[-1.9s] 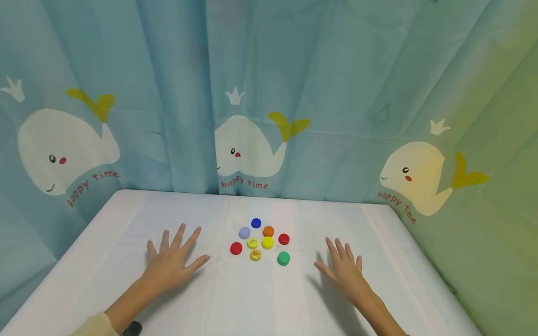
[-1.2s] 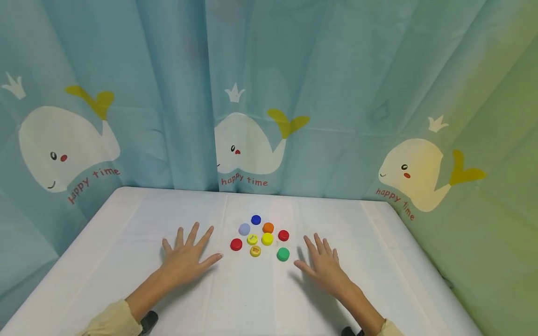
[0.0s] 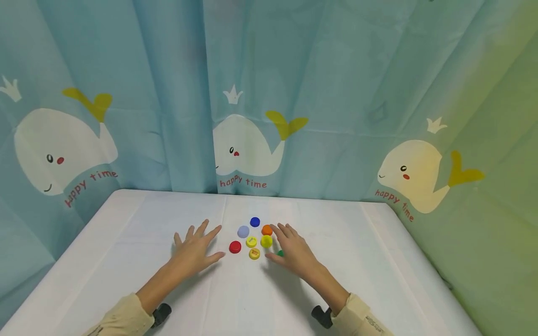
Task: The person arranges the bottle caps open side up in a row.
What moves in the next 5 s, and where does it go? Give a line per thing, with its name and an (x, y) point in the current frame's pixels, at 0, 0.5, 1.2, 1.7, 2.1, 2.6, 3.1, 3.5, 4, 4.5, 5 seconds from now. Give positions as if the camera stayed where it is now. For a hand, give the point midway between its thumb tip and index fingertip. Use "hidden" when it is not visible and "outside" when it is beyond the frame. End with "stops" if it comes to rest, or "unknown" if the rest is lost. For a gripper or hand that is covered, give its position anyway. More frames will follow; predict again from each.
red bottle cap: (235, 247) (235, 247) (235, 247) (235, 247) (235, 247) (235, 247) (235, 247) (236, 245) (237, 237) (239, 234) (236, 240)
left hand: (220, 242) (219, 242) (223, 243) (226, 244) (228, 242) (232, 247) (233, 252) (234, 247) (234, 235) (237, 237) (234, 246)
right hand: (269, 242) (258, 241) (254, 241) (249, 242) (244, 244) (239, 248) (234, 251) (236, 249) (234, 240) (240, 235) (237, 249)

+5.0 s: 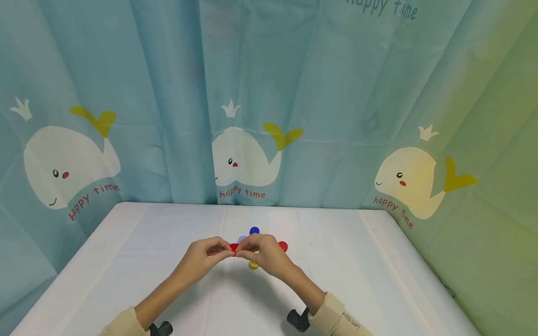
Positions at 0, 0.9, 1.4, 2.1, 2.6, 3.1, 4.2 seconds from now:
red bottle cap: (235, 248) (231, 284) stops
left hand: (232, 254) (230, 292) (229, 292) (230, 287) (233, 251) (235, 236) (238, 241)
right hand: (236, 257) (233, 292) (232, 292) (240, 278) (248, 249) (245, 240) (243, 242)

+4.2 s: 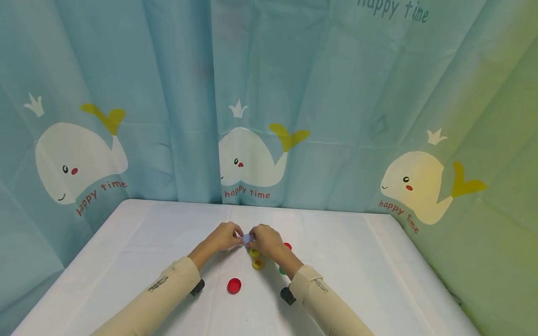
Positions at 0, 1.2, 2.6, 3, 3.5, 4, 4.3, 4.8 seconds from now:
pale blue bottle cap: (247, 240) (249, 239) (253, 266) (252, 277) (251, 284) stops
left hand: (243, 241) (247, 240) (250, 271) (247, 282) (247, 291) (247, 291) (246, 292) (247, 287)
right hand: (247, 242) (248, 238) (257, 272) (258, 285) (256, 291) (254, 290) (254, 290) (257, 285)

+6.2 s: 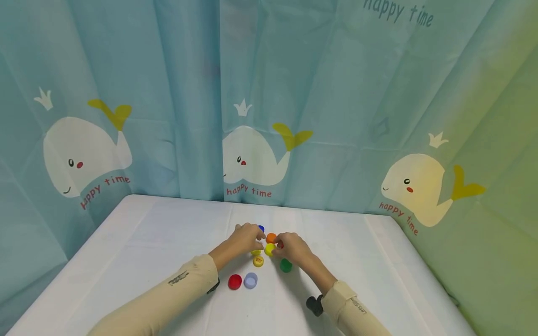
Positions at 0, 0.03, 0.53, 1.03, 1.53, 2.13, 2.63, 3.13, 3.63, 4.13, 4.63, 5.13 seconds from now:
plain yellow bottle cap: (270, 249) (270, 249) (270, 248) (269, 244) (269, 244) (268, 250) (269, 256) (269, 260) (269, 260) (269, 266) (269, 270) (268, 272)
left hand: (263, 246) (264, 246) (266, 251) (267, 246) (266, 245) (265, 249) (266, 256) (267, 262) (267, 262) (266, 273) stops
right hand: (273, 250) (273, 250) (271, 253) (270, 248) (268, 247) (269, 250) (271, 258) (272, 264) (272, 264) (269, 266) (268, 274) (269, 277)

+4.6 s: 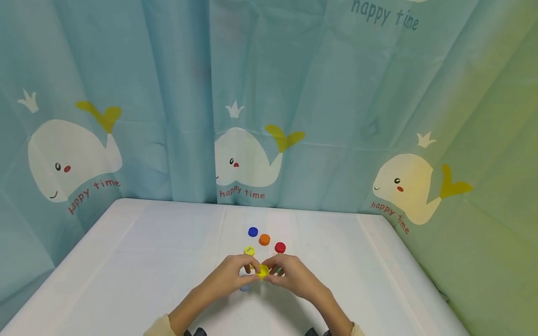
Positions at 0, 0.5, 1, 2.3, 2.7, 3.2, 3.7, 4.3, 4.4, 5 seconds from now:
left hand: (260, 278) (259, 276) (258, 280) (259, 280) (256, 263) (244, 247) (240, 232) (248, 230) stops
right hand: (262, 275) (263, 278) (261, 281) (262, 284) (270, 273) (270, 251) (268, 236) (260, 230) (257, 230) (255, 233)

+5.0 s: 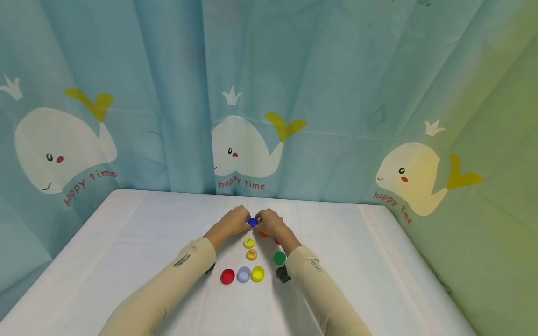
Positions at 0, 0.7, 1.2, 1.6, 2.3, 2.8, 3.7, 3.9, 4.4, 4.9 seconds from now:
dark blue bottle cap: (253, 222) (253, 222) (250, 223) (250, 223) (252, 221) (256, 229) (267, 243) (270, 246) (272, 249) (271, 261)
left hand: (250, 226) (250, 226) (247, 223) (248, 223) (249, 221) (255, 229) (264, 241) (266, 244) (270, 247) (270, 265)
right hand: (254, 225) (253, 226) (250, 225) (250, 225) (250, 224) (258, 230) (270, 245) (271, 249) (273, 256) (274, 268)

